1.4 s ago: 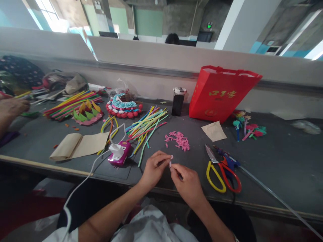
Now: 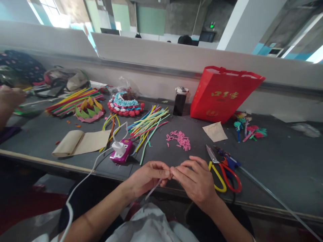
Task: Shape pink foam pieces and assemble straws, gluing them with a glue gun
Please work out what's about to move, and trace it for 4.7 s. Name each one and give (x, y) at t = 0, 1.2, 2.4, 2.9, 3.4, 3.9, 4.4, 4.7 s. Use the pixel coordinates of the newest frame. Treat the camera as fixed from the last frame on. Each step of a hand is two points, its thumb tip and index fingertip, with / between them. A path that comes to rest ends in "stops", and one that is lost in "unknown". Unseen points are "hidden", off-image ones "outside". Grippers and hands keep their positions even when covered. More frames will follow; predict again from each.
pale lilac pipe cleaner: (158, 184) (162, 178) hidden hidden hidden hidden (152, 199) (175, 177)
left hand: (171, 174)/(171, 175) (170, 172)/(168, 178) (177, 182)/(171, 188) (177, 189)/(173, 194) (175, 191)/(172, 200) (178, 203)/(172, 205) (176, 187)/(172, 189) (175, 176)/(172, 181)
right hand: (176, 173)/(171, 170) (174, 180)/(167, 173) (180, 188)/(176, 189) (178, 192)/(178, 197) (177, 193)/(179, 196) (178, 203)/(177, 204) (179, 184)/(177, 186) (184, 178)/(178, 171)

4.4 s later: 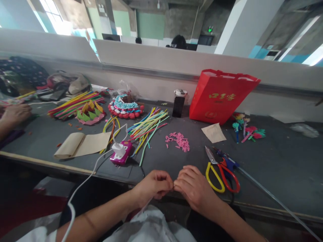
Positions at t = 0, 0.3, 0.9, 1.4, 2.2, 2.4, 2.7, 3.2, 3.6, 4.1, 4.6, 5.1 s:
pale lilac pipe cleaner: (151, 200) (173, 178) (161, 186) (169, 182) (163, 184) (162, 187) (158, 189) (177, 180) (176, 180) (178, 178) (176, 174) (178, 175)
left hand: (174, 187)/(171, 189) (173, 176)/(171, 182) (174, 180)/(173, 183) (175, 182)/(172, 185) (175, 178)/(176, 182) (176, 180)/(176, 184) (176, 176)/(174, 180) (175, 181)/(176, 185) (172, 181)/(175, 185) (179, 180)/(179, 186) (178, 174)/(176, 178) (174, 178)/(177, 182)
right hand: (178, 185)/(176, 187) (183, 178)/(177, 172) (178, 178)/(175, 179) (176, 180)/(175, 181) (180, 178)/(176, 179) (180, 179)/(176, 179) (181, 177)/(178, 178) (182, 180)/(181, 184) (182, 182)/(182, 188) (181, 176)/(181, 182) (181, 178)/(178, 181) (184, 179)/(182, 186)

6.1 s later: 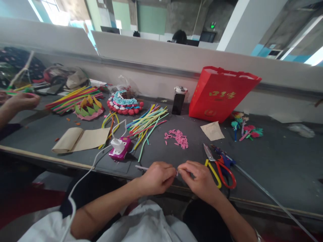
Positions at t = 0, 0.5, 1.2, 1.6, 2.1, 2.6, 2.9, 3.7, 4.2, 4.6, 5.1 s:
pale lilac pipe cleaner: (177, 172) (172, 168) (170, 169) (175, 174) (173, 171) (175, 176) (173, 169) (173, 168) (173, 171) (174, 172) (171, 165)
left hand: (172, 176)/(174, 181) (170, 167)/(172, 171) (167, 170)/(168, 173) (169, 179)/(173, 183) (169, 173)/(171, 177) (170, 177)/(174, 181) (168, 171)/(171, 174) (171, 169)/(172, 172) (169, 173)/(171, 178) (170, 174)/(171, 179) (169, 171)/(170, 173)
right hand: (181, 170)/(179, 175) (175, 175)/(173, 181) (173, 176)/(172, 181) (177, 169)/(176, 174) (173, 177)/(175, 185) (176, 170)/(177, 175) (172, 168)/(177, 176) (174, 173)/(175, 179) (177, 170)/(173, 172) (173, 168)/(175, 172) (175, 164)/(173, 171)

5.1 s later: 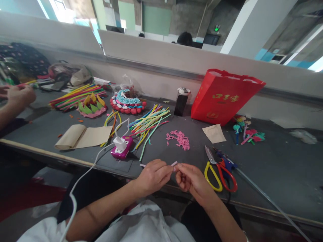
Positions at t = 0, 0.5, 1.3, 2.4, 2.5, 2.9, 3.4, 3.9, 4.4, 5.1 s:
pale lilac pipe cleaner: (173, 165) (175, 168) (173, 178) (170, 193) (171, 193) (171, 178) (169, 179) (167, 172) (161, 178) (167, 163)
left hand: (171, 171)/(172, 173) (171, 172)/(174, 174) (173, 176)/(172, 179) (172, 192)/(168, 189) (173, 190)/(169, 188) (167, 180)/(170, 183) (172, 177)/(168, 178) (168, 170)/(164, 171) (165, 175)/(161, 175) (164, 165)/(166, 164)
right hand: (177, 164)/(175, 172) (175, 171)/(175, 175) (177, 175)/(176, 179) (174, 189)/(174, 194) (174, 188)/(174, 192) (172, 178)/(175, 185) (172, 176)/(174, 182) (170, 170)/(170, 175) (168, 175)/(166, 177) (171, 163)/(173, 169)

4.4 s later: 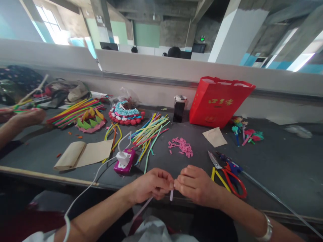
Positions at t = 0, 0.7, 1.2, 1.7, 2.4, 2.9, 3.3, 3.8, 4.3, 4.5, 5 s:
pale lilac pipe cleaner: (172, 192) (175, 175) (179, 180) (178, 183) (176, 184) (176, 189) (175, 197) (176, 188) (176, 195) (174, 206) (177, 193)
left hand: (176, 189)/(171, 188) (172, 177)/(173, 176) (177, 180)/(179, 182) (176, 182)/(179, 188) (179, 184)/(175, 189) (178, 188)/(177, 193) (178, 195)/(174, 196) (172, 189)/(174, 192) (176, 195)/(176, 198) (179, 204)/(174, 205) (172, 194)/(175, 198)
right hand: (178, 188)/(176, 191) (179, 174)/(182, 180) (182, 178)/(183, 185) (180, 184)/(183, 190) (181, 186)/(179, 185) (179, 187)/(183, 192) (182, 196)/(180, 199) (176, 187)/(180, 196) (179, 192)/(183, 200) (182, 202)/(182, 207) (178, 190)/(180, 201)

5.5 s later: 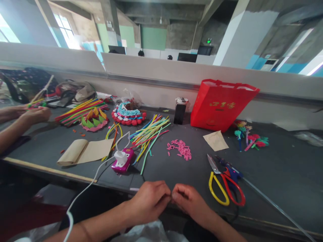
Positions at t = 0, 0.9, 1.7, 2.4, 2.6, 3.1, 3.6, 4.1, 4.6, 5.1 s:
pale lilac pipe cleaner: (171, 196) (170, 197) (169, 195) (168, 197) (137, 186) (167, 206) (167, 201) (169, 204) stops
left hand: (167, 198)/(168, 203) (168, 200)/(167, 203) (165, 196)/(166, 200) (164, 199)/(164, 204) (164, 198)/(166, 204) (166, 211)/(163, 209) (166, 204)/(164, 207) (168, 206)/(165, 207) (166, 208)/(166, 213) (166, 207)/(164, 207)
right hand: (171, 194)/(175, 204) (171, 196)/(174, 206) (171, 190)/(174, 203) (171, 193)/(172, 205) (169, 193)/(171, 206) (171, 209)/(170, 209) (168, 199)/(173, 212) (172, 204)/(173, 211) (170, 206)/(171, 217) (171, 208)/(168, 202)

